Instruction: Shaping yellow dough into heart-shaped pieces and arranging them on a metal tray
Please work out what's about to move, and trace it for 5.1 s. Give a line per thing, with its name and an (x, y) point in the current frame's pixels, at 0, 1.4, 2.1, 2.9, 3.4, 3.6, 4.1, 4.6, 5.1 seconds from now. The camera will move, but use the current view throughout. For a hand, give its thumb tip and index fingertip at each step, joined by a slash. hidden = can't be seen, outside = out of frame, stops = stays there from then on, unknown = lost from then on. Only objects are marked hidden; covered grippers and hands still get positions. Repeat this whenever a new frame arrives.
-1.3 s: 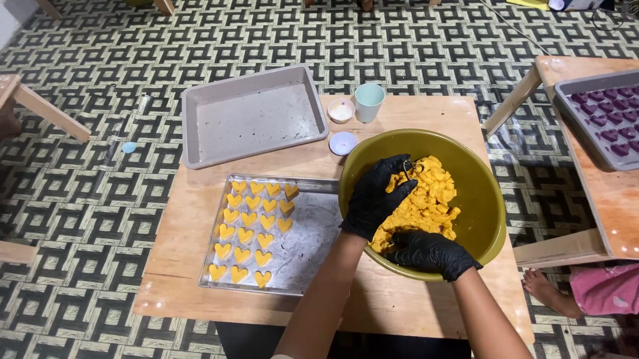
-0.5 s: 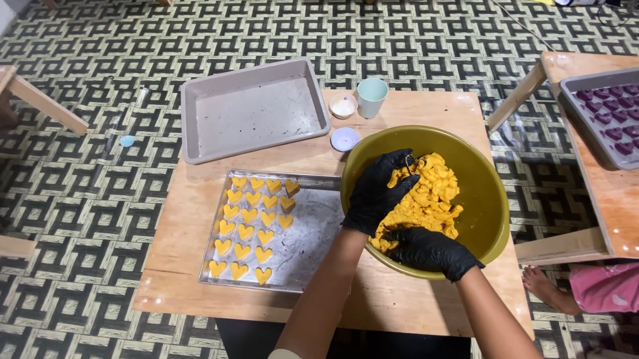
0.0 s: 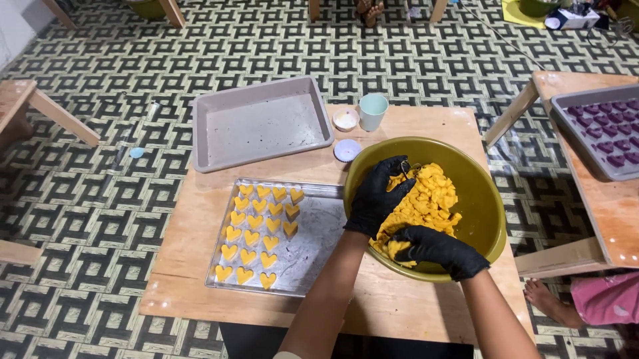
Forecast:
heart-shaped metal cookie cutter: (405, 168) (391, 155) stops
piece of yellow dough: (398, 248) (450, 212) (447, 208) (461, 189) (458, 210) (433, 186) (463, 212) (455, 203) (436, 192)
left hand: (415, 182)/(404, 159) (397, 166)/(384, 153) stops
right hand: (395, 249)/(388, 229) (433, 197)/(442, 187) (459, 185)/(445, 188) (483, 179)/(451, 175) (475, 191)/(460, 201) (452, 182)/(433, 176) (481, 185)/(464, 198) (473, 181)/(450, 176) (456, 173)/(437, 181)

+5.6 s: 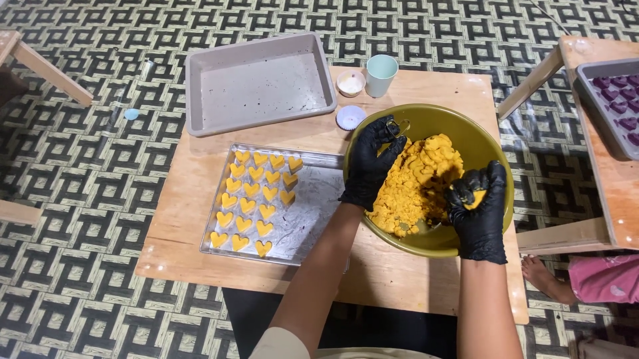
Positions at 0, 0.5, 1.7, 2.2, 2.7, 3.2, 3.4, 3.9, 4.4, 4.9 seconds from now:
piece of yellow dough: (475, 197) (471, 182) (448, 170) (471, 187) (460, 181) (442, 174) (439, 177) (437, 185) (435, 183) (445, 178)
right hand: (497, 163)/(486, 186) (494, 162)/(466, 152) (474, 156)/(446, 149) (494, 157)/(466, 168) (487, 159)/(445, 152) (444, 169)/(438, 155) (430, 180)/(434, 159) (434, 186)/(435, 170) (443, 172)/(435, 170) (426, 175)/(436, 165)

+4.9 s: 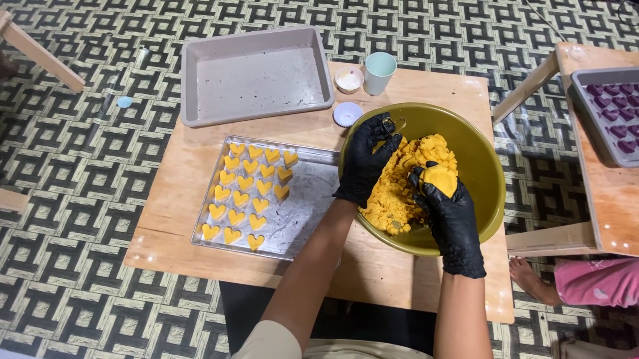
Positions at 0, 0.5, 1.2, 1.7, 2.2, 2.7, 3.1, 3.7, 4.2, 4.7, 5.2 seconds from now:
heart-shaped metal cookie cutter: (396, 124) (395, 124) (396, 124) (398, 126) (425, 176) (428, 176) (426, 175) (424, 173) stops
piece of yellow dough: (439, 179) (439, 179) (441, 182) (442, 183) (435, 181) (434, 181) (433, 180) (430, 179) stops
left hand: (400, 137)/(389, 122) (400, 136)/(388, 120) (399, 137)/(387, 120) (403, 139)/(390, 121) (437, 191)/(439, 162) (439, 191)/(440, 159) (439, 186)/(436, 163) (437, 183)/(431, 166) stops
right hand: (421, 176)/(431, 166) (424, 181)/(435, 164) (442, 173)/(441, 165) (445, 169)/(442, 168) (461, 168)/(447, 164) (429, 188)/(453, 173) (413, 196)/(443, 177) (471, 167)/(446, 157) (460, 170)/(435, 159) (457, 169)/(429, 158) (454, 173)/(424, 157)

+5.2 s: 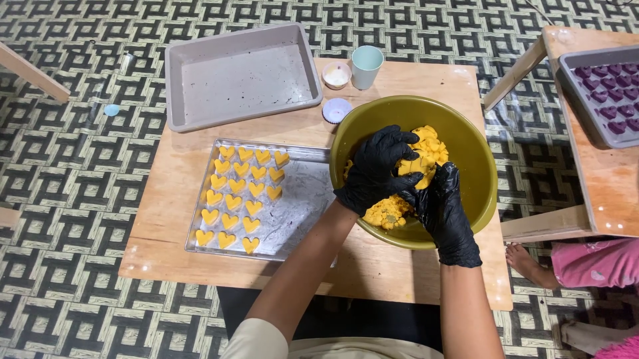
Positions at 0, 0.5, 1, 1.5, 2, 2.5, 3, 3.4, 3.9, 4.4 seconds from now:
heart-shaped metal cookie cutter: (409, 166) (408, 165) (412, 168) (415, 169) (414, 170) (414, 172) (398, 154) (402, 153) hidden hidden
piece of yellow dough: (415, 171) (414, 170) (418, 172) (422, 173) (420, 173) (420, 174) (398, 154) (402, 153) (415, 157) (413, 157)
left hand: (426, 171)/(416, 159) (426, 171)/(415, 158) (427, 179)/(416, 161) (429, 179)/(423, 158) (425, 180)/(422, 159) (427, 181)/(422, 160) (411, 155)/(403, 140) (412, 157)/(400, 143) (416, 169)/(418, 142) (418, 170)/(416, 143)
right hand: (442, 164)/(412, 149) (423, 185)/(408, 167) (403, 186)/(429, 163) (406, 176)/(431, 155) (410, 175)/(430, 155) (421, 172)/(444, 152) (456, 136)/(458, 120) (424, 139)/(429, 129) (422, 139)/(413, 145) (418, 151)/(422, 145)

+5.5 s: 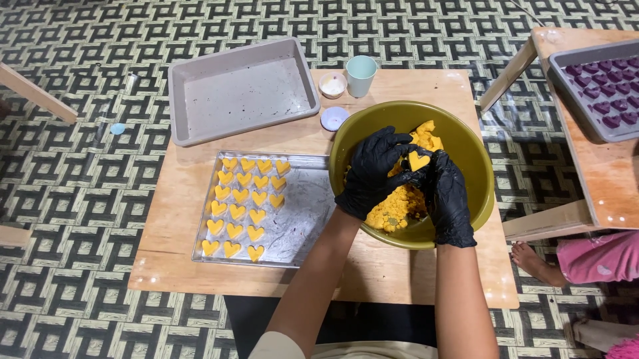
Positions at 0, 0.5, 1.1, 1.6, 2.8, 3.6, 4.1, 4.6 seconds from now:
right hand: (413, 146)/(407, 147) (411, 157)/(410, 150) (408, 158)/(411, 150) (415, 151)/(414, 150) (431, 142)/(419, 137) (407, 160)/(426, 142) (446, 147)/(418, 146) (427, 150)/(430, 147)

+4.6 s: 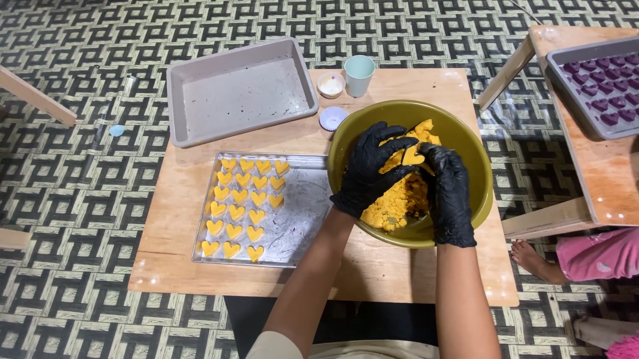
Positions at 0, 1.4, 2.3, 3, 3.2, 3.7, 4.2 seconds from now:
piece of yellow dough: (412, 156) (420, 167) (410, 160) stops
left hand: (415, 162)/(416, 139) (420, 179)/(423, 149) (414, 169)/(414, 143) stops
right hand: (425, 149)/(428, 146) (428, 145)/(412, 143) (408, 146)/(405, 141) (403, 155)/(407, 148) stops

